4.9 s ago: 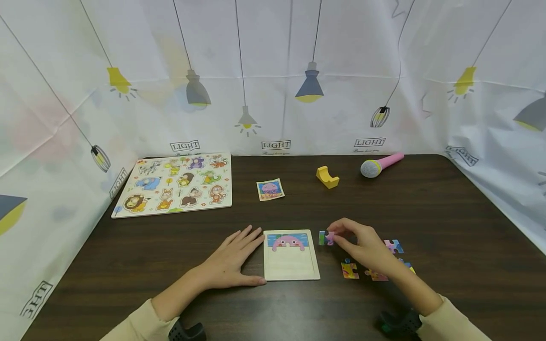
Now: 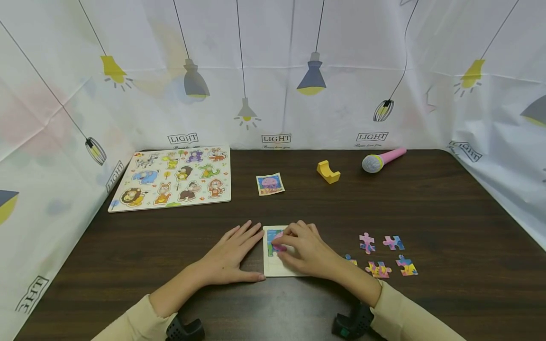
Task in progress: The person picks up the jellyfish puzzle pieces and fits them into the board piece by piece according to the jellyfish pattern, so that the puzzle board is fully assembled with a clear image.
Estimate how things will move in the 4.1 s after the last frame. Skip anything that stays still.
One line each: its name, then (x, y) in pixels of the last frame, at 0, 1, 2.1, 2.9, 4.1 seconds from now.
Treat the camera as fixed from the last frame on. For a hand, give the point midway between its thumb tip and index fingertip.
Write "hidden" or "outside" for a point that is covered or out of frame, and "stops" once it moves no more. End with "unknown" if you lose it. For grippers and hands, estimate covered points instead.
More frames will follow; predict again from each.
right hand: (285, 247) (312, 235) (363, 233) (370, 242) (370, 239)

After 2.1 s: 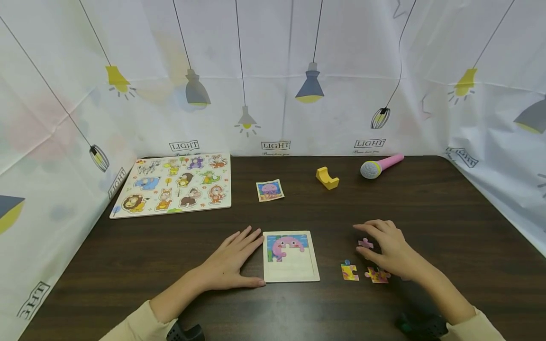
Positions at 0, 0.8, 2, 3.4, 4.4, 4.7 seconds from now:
pink and purple puzzle piece: (365, 245) (366, 247) (366, 246) (339, 244) (294, 245) (291, 248)
right hand: (362, 237) (369, 246) (369, 243) (342, 236) (304, 238) (299, 239)

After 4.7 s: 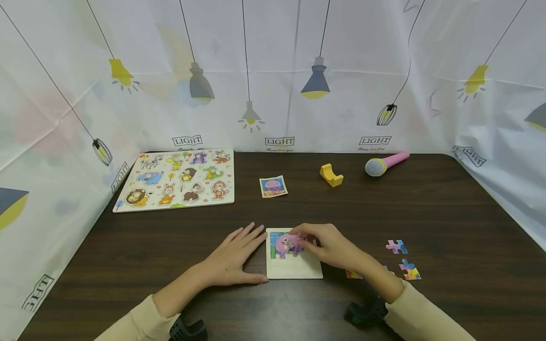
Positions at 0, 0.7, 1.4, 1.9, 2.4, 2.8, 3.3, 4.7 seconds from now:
right hand: (303, 237) (297, 239) (297, 242) (299, 242) (300, 242) (307, 239) (332, 232) (399, 241)

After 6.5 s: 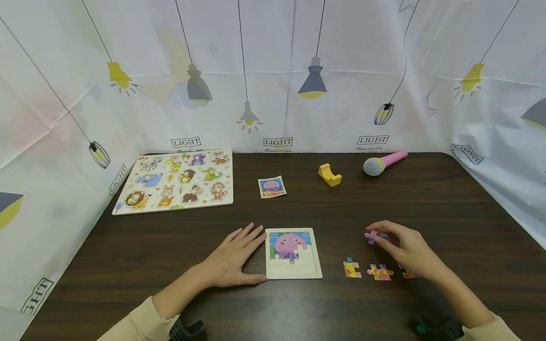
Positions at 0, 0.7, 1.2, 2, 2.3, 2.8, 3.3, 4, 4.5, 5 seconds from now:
pink and blue puzzle piece: (376, 237) (346, 237) (324, 238) (305, 246) (304, 249) stops
right hand: (377, 232) (349, 231) (327, 233) (309, 242) (307, 243) (307, 243) (304, 244) (307, 245) (306, 247) (313, 248)

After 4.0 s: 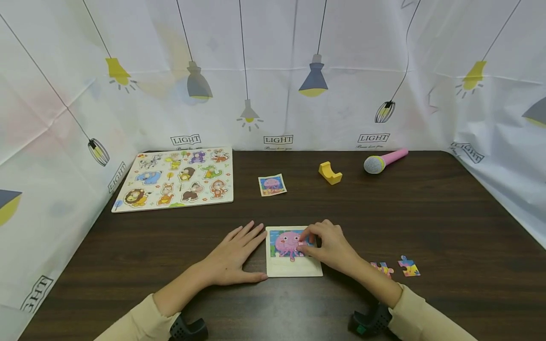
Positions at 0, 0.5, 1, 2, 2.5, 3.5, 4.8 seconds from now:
yellow corner puzzle piece with blue tab: hidden hidden hidden (352, 265) (352, 264) (347, 253) (293, 253)
right hand: (307, 244) (307, 245) (313, 247) (349, 260) (357, 262) (351, 248) (300, 244)

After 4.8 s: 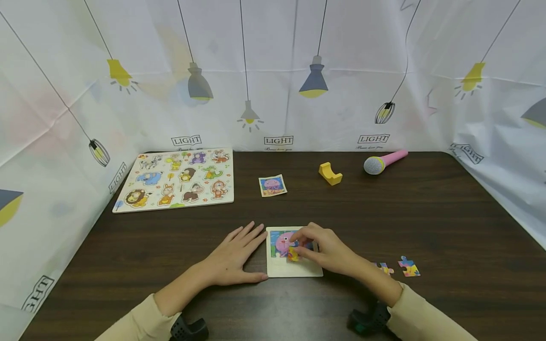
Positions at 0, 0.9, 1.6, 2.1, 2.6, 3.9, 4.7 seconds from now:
yellow corner puzzle piece with blue tab: (293, 253) (279, 263) stops
right hand: (301, 245) (284, 254) (284, 254) (286, 255) (287, 257) (347, 248) (377, 264)

